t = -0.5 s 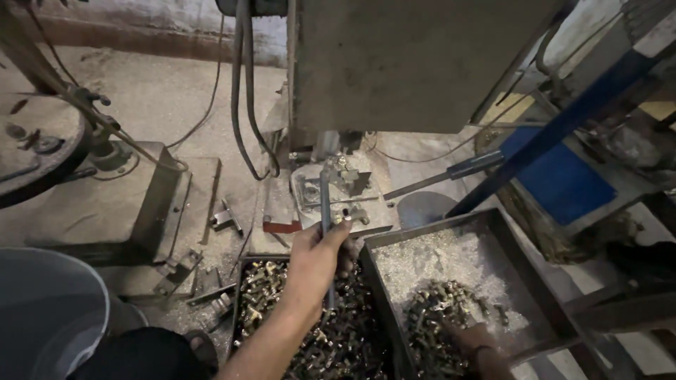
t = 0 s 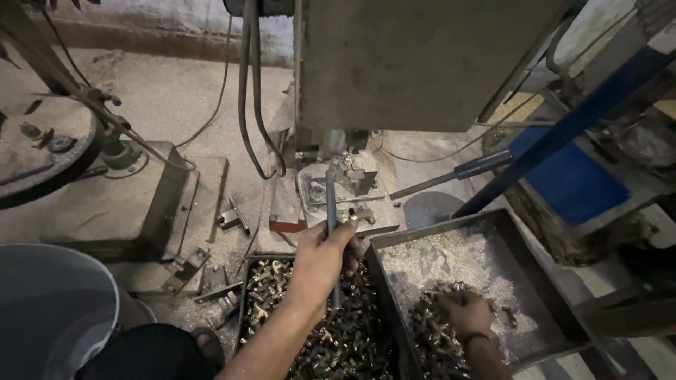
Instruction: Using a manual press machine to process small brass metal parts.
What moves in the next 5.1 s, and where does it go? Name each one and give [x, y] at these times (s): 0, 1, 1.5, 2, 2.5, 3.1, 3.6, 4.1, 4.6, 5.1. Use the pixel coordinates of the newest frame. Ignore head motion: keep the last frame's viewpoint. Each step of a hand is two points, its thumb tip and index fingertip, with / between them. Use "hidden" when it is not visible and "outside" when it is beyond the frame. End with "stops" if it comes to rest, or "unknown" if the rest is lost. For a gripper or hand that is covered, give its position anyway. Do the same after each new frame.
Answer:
steel clamp lever rod: [333, 227] [325, 227] [323, 225] [288, 211] [322, 229] [322, 228] [323, 229] [292, 217] [295, 215] [308, 221]
press handle with dark grip: [454, 175] [454, 175] [454, 175] [454, 175] [446, 173] [443, 200] [443, 171] stops
small brass fitting: hidden [436, 279] [366, 201] [316, 159] [323, 206] stops
small brass fitting: hidden hidden hidden hidden hidden hidden hidden hidden [390, 207] [337, 169]
left hand: [351, 224]/[356, 241] [343, 224]/[348, 241] [342, 225]/[346, 242] [304, 222]/[295, 227] [340, 229]/[342, 248] [342, 228]/[341, 245] [345, 239]/[348, 251] [302, 229]/[304, 237] [306, 229]/[300, 224] [333, 242]/[324, 254]
right hand: [442, 303]/[452, 300] [423, 275]/[426, 272] [389, 204]/[391, 193] [336, 184]/[338, 172] [475, 153]/[492, 148] [472, 184]/[477, 186] [444, 261]/[433, 255] [406, 316]/[401, 308] [399, 223]/[399, 212] [338, 179]/[346, 170]

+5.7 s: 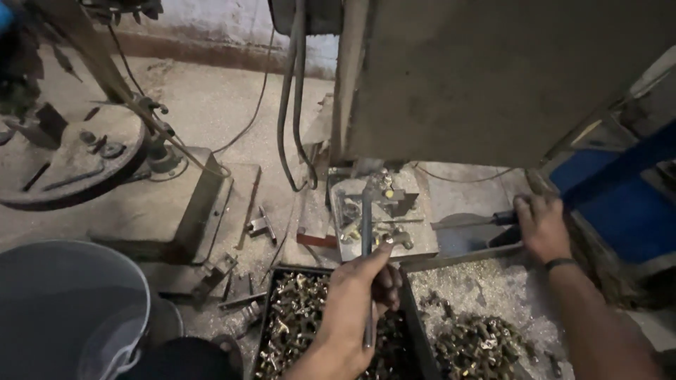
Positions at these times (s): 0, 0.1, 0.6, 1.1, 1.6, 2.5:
steel clamp lever rod: [367, 253] [370, 252] [370, 254] [330, 235] [330, 236] [335, 239]
press handle with dark grip: [496, 220] [497, 221] [501, 224] [500, 205] stops
small brass fitting: hidden hidden hidden hidden [454, 288] [378, 212]
left hand: [385, 250]/[388, 274] [387, 254]/[391, 273] [390, 258]/[394, 274] [345, 253]/[335, 258] [354, 254]/[350, 234] [344, 253]/[343, 241]
right hand: [520, 206]/[524, 198] [517, 209]/[520, 205] [555, 202]/[545, 207] [430, 328]/[429, 322] [446, 305]/[443, 286] [387, 227]/[385, 220]

